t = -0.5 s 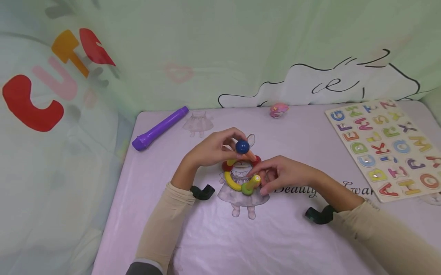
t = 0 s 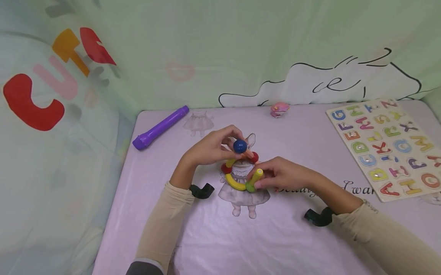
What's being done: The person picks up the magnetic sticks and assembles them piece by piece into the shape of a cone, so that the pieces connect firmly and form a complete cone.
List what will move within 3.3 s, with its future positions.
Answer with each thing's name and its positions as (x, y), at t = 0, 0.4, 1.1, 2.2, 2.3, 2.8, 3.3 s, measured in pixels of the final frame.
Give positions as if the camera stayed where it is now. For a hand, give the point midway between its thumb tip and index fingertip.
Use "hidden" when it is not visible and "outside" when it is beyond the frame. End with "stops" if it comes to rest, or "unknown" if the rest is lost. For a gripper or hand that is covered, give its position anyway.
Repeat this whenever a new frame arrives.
colorful magnetic stick and ball structure: (242, 167) (246, 170) (250, 172) (251, 172) (250, 170) (251, 165) (254, 162)
left hand: (253, 149) (256, 154) (262, 161) (261, 167) (261, 165) (254, 160) (253, 160)
right hand: (263, 184) (268, 177) (269, 173) (272, 179) (272, 178) (272, 173) (275, 171)

